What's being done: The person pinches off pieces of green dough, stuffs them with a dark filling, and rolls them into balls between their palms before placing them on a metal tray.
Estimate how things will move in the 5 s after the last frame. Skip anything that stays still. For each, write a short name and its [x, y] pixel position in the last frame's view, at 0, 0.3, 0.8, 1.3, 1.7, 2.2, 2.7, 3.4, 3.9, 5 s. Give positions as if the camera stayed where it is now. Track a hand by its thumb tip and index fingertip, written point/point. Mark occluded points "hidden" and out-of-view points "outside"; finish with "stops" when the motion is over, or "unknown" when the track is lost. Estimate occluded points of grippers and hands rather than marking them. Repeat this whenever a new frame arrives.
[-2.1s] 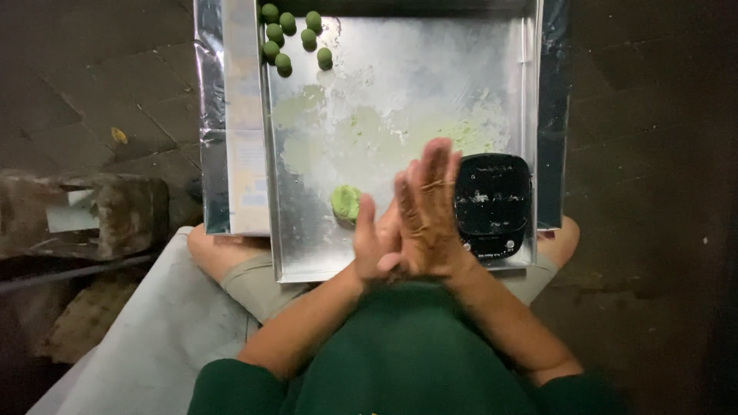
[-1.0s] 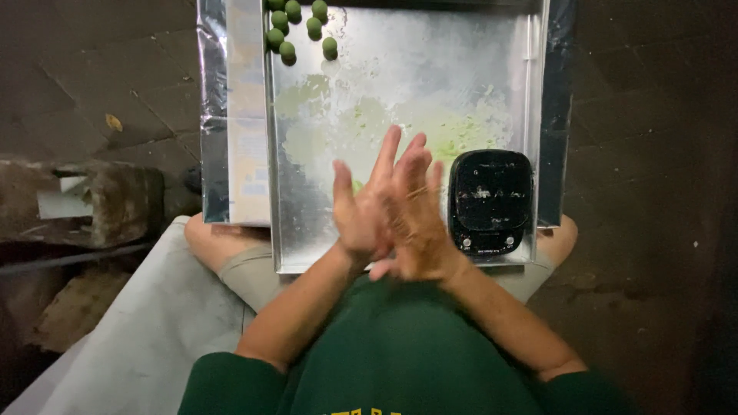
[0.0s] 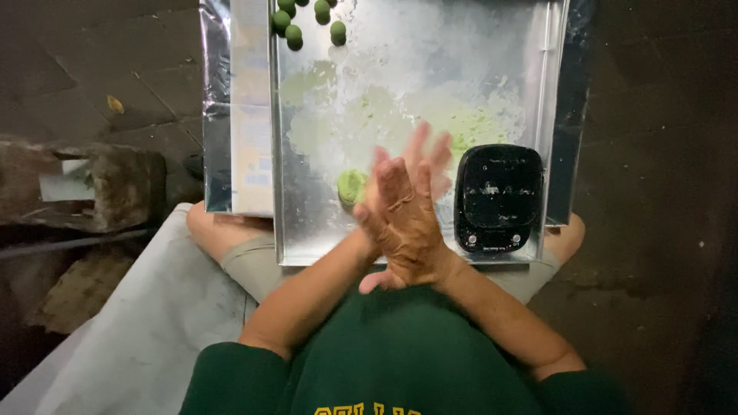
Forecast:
small green dough ball: hidden hidden hidden [429, 202] hidden hidden hidden [385, 179] [393, 181] [277, 23]
left hand: [372, 152]/[424, 123] [341, 145]/[403, 113] [352, 147]/[413, 125] [368, 173]/[421, 165] [358, 140]/[414, 117] [353, 223]/[383, 171] [353, 165]/[413, 135] [343, 163]/[396, 135] [370, 184]/[396, 145] [332, 193]/[329, 167]
right hand: [353, 294]/[345, 206] [366, 267]/[377, 171] [363, 256]/[366, 164] [383, 233]/[394, 149] [374, 250]/[375, 171] [370, 257]/[376, 169] [371, 250]/[368, 173] [399, 201]/[413, 171] [422, 185]/[411, 173] [399, 190]/[393, 186]

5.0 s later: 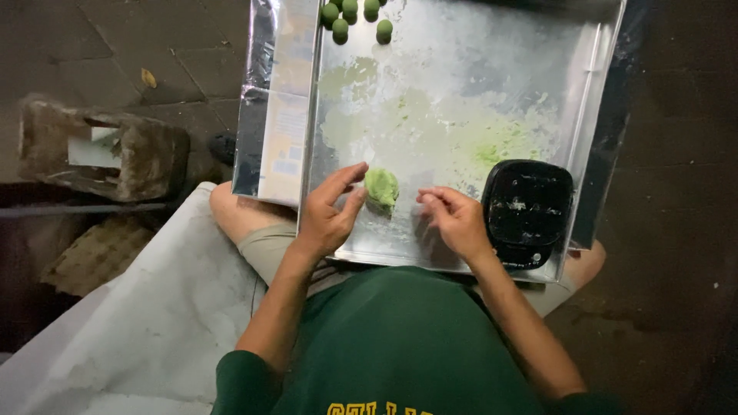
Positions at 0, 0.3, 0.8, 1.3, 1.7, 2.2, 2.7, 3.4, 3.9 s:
large green dough lump: [382, 188] [382, 188] [383, 191] [393, 196] [393, 199] [380, 236] [405, 236] [440, 216] [457, 237]
left hand: [364, 190]/[365, 164] [364, 193]/[367, 177] [377, 202]/[386, 183] [372, 222]/[395, 196] [377, 205]/[396, 190] [380, 237]/[387, 211] [392, 230]/[403, 206] [400, 205]/[414, 183] [400, 209]/[414, 185]
right hand: [429, 196]/[422, 190] [399, 213]/[406, 207] [376, 221]/[403, 196] [382, 221]/[405, 212] [383, 216]/[401, 200] [385, 230]/[394, 232] [394, 226]/[419, 234] [418, 207]/[432, 220] [432, 217]/[470, 228]

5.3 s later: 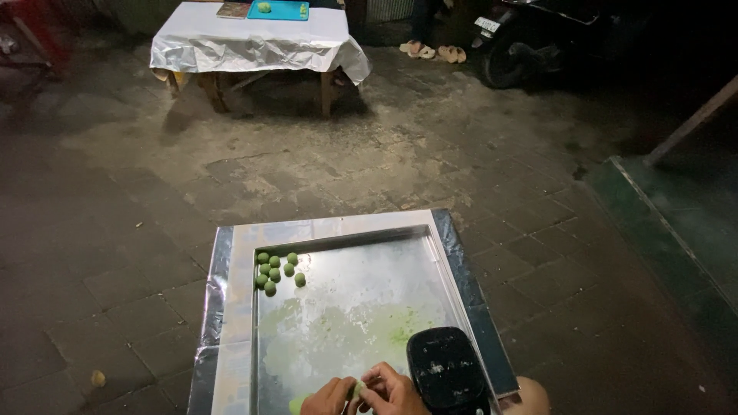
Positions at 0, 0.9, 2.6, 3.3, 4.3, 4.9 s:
small green dough piece: [359, 390] [344, 383] outside [346, 408] [355, 385] [330, 376]
left hand: [358, 389]/[360, 391] [350, 385]/[348, 372] [360, 412]/outside [351, 404]/outside [343, 393]/[350, 386] [331, 383]/[327, 398]
right hand: [361, 386]/[361, 381] [350, 398]/[342, 385] outside/[350, 411] [349, 414]/[335, 397] [364, 387]/[355, 365] [336, 388]/[331, 369]

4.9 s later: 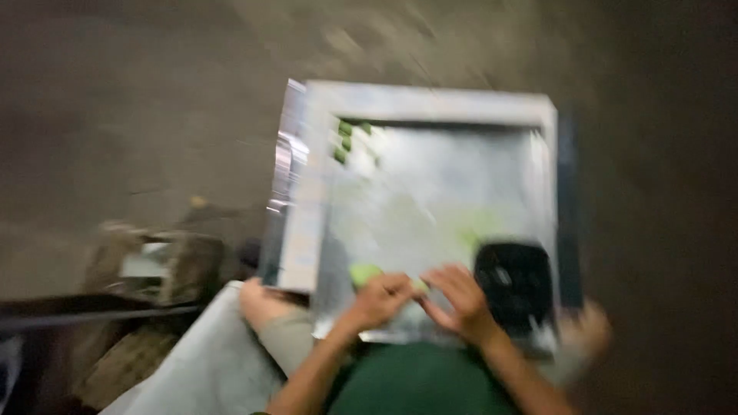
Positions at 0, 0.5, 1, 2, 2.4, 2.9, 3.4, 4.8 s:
small green dough piece: [419, 285] [484, 250] [500, 271] [448, 368] [434, 369] [469, 331] [470, 324] [472, 338]
left hand: [417, 291]/[407, 300] [401, 273]/[404, 258] [400, 280]/[404, 267] [457, 310]/[461, 303] [447, 316]/[452, 309] [463, 333]/[467, 323] [467, 326]/[467, 325] [469, 344]/[467, 338]
right hand: [420, 297]/[425, 279] [477, 257]/[488, 237] [517, 276]/[518, 266] [449, 369]/[449, 355] [435, 377]/[433, 362] [462, 344]/[468, 336] [470, 334]/[471, 332] [469, 344]/[473, 333]

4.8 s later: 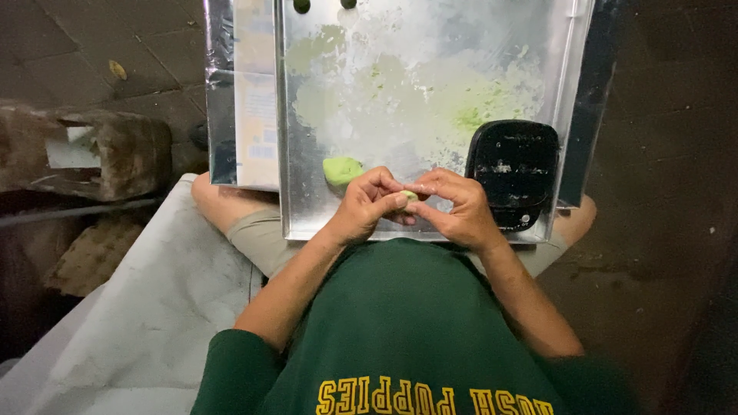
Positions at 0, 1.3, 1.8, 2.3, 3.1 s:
small green dough piece: [408, 196] [401, 194] [399, 212] [398, 212] [404, 188]
left hand: [408, 197]/[405, 189] [388, 182]/[402, 185] [393, 212]/[415, 209] [406, 222]/[412, 213] [411, 201]/[402, 176]
right hand: [406, 204]/[407, 190] [405, 202]/[408, 194] [404, 221]/[405, 208] [402, 222]/[399, 215] [410, 200]/[404, 186]

